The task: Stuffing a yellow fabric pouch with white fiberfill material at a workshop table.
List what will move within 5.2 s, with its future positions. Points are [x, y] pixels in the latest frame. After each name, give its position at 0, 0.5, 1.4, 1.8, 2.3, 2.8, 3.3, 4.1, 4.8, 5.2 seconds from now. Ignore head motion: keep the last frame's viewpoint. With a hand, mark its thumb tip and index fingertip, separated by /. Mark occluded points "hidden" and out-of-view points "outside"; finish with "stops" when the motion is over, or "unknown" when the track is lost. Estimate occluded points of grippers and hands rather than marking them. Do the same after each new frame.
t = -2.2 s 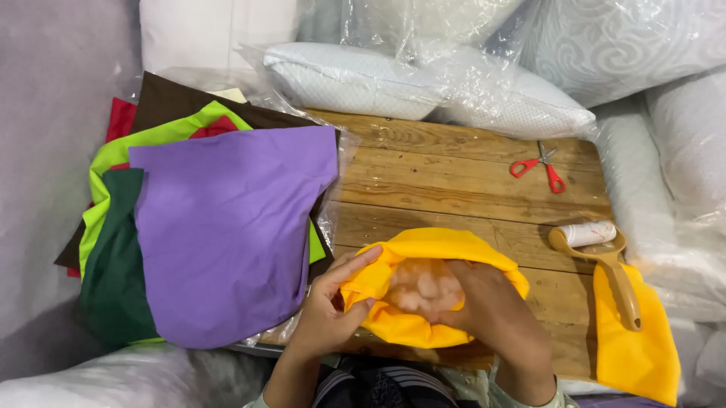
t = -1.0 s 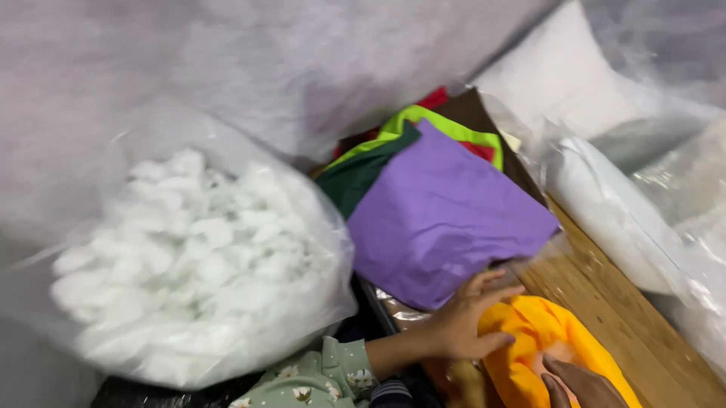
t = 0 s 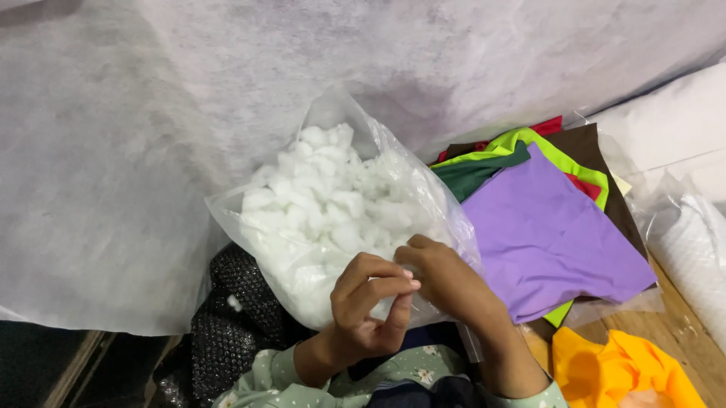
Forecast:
clump of white fiberfill: hidden [481, 240] outside [696, 386] outside outside outside outside outside outside
left hand: [405, 290]/[412, 285] [424, 313]/[388, 263] outside outside outside outside outside outside outside [719, 347]/outside
right hand: [410, 282]/[406, 280] [519, 266]/[521, 240] outside [679, 395]/[671, 391] outside outside outside outside outside outside

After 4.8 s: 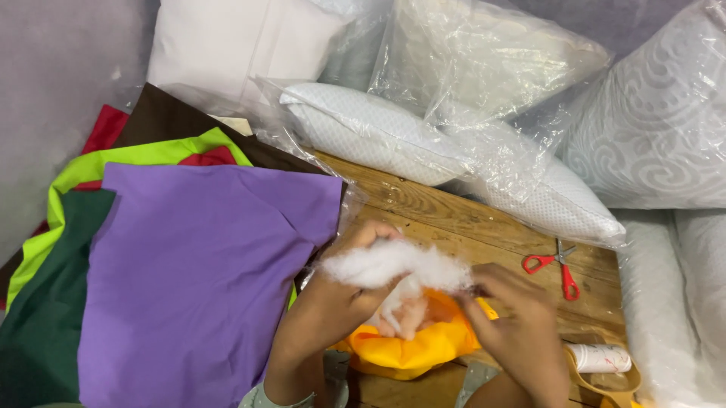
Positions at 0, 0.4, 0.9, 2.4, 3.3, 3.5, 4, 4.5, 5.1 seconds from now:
yellow fabric pouch: [411, 332] [411, 332] [411, 332] [395, 325] [400, 302] [402, 314] stops
clump of white fiberfill: [395, 270] [397, 293] [382, 266] [367, 291] [391, 268] [385, 276] [377, 287] [352, 262] [387, 260]
left hand: [389, 275]/[398, 243] [367, 298]/[404, 269] [354, 273]/[365, 242] [368, 282]/[374, 266] [365, 278]/[395, 237] [394, 276]/[395, 246] [376, 286]/[378, 271] [374, 261]/[364, 233] [403, 260]/[399, 218]
right hand: [458, 289]/[458, 289] [446, 297]/[434, 297] [434, 311]/[427, 288] [396, 320]/[399, 313] [401, 314]/[407, 294] [444, 301]/[450, 266] [465, 298]/[456, 300] [412, 285]/[411, 266] [441, 308]/[464, 271]

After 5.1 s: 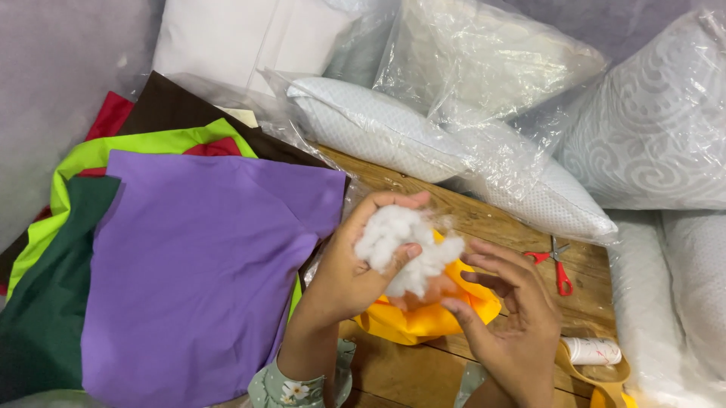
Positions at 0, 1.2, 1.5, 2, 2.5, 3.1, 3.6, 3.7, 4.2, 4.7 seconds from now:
clump of white fiberfill: [403, 247] [435, 288] [400, 273] [387, 256] [396, 263] [354, 237] [408, 259] [419, 266] [375, 229] [446, 284]
left hand: [419, 247]/[415, 208] [432, 283]/[447, 274] [382, 264]/[400, 260] [393, 261]/[400, 237] [391, 270]/[413, 227] [388, 244]/[375, 203] [405, 238]/[409, 192] [424, 249]/[431, 201] [379, 231]/[400, 204] [436, 281]/[468, 229]
right hand: [452, 295]/[474, 260] [477, 280]/[478, 286] [488, 288]/[484, 289] [413, 302]/[403, 291] [438, 309]/[454, 277] [398, 298]/[411, 282] [467, 294]/[466, 268] [443, 297]/[450, 267] [492, 272]/[484, 267] [453, 287]/[453, 300]

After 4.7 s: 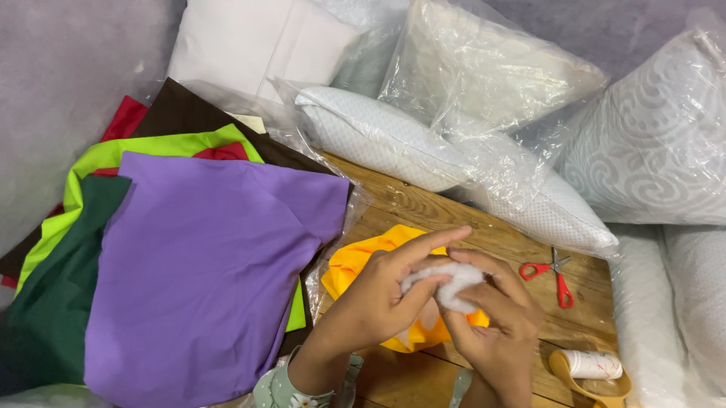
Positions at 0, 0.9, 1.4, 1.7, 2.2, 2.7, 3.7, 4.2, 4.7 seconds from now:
yellow fabric pouch: [399, 288] [399, 288] [425, 294] [420, 290] [436, 313] stops
clump of white fiberfill: [445, 283] [358, 255] [371, 247] [363, 236] [381, 236] [444, 284] [407, 253] [422, 252] [467, 311]
left hand: [435, 280]/[467, 230] [385, 269]/[368, 204] [381, 256]/[383, 238] [361, 245]/[367, 227] [430, 254]/[407, 192] [445, 262]/[442, 235] [417, 247]/[408, 221] [420, 280]/[443, 233] [473, 306]/[516, 297]
right hand: [452, 287]/[451, 300] [419, 302]/[419, 301] [382, 296]/[381, 287] [413, 323]/[410, 279] [455, 302]/[470, 274] [432, 333]/[488, 293] [459, 313]/[453, 315] [482, 312]/[498, 279] [484, 305]/[476, 303]

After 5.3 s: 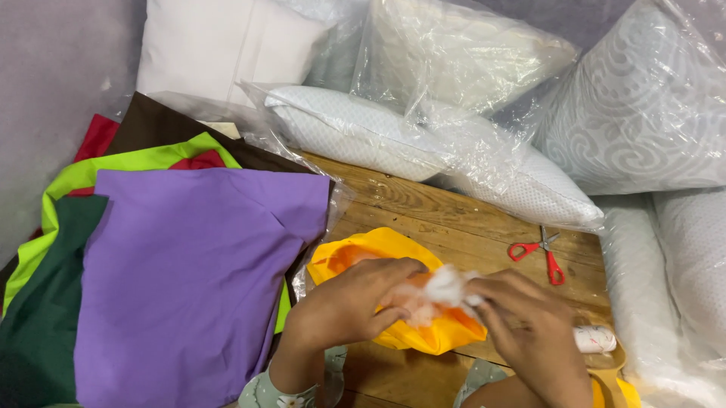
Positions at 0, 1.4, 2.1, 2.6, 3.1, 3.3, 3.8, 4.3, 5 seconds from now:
yellow fabric pouch: [395, 290] [400, 292] [405, 284] [398, 273] [399, 286] [398, 284] [346, 320] stops
left hand: [407, 312]/[422, 272] [339, 268]/[352, 277] [378, 264]/[398, 234] [393, 272]/[384, 265] [378, 281]/[380, 278] [377, 277]/[391, 266] [374, 335]/[380, 317] outside outside
right hand: [477, 299]/[466, 294] [376, 305]/[360, 295] [388, 291]/[385, 294] [403, 296]/[413, 279] [407, 306]/[405, 310] [426, 288]/[430, 266] [427, 311]/[427, 306] [293, 389]/[282, 391] outside

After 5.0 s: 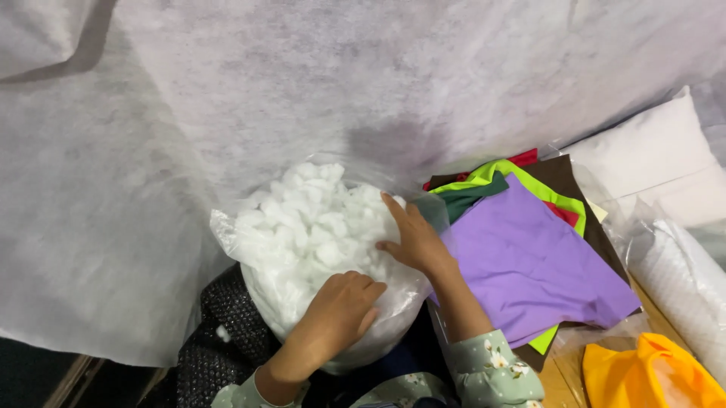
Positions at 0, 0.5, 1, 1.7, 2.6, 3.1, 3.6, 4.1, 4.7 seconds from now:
clump of white fiberfill: hidden hidden [486, 265] outside outside [721, 322] [723, 391] [711, 380] [657, 350]
left hand: [376, 311]/[378, 299] [390, 312]/[393, 300] [453, 338]/[398, 261] outside outside outside [715, 391]/outside [725, 377]/[716, 383] [692, 348]/[701, 348]
right hand: [380, 246]/[386, 194] [411, 251]/[395, 238] [502, 275]/[512, 260] outside outside outside outside outside outside

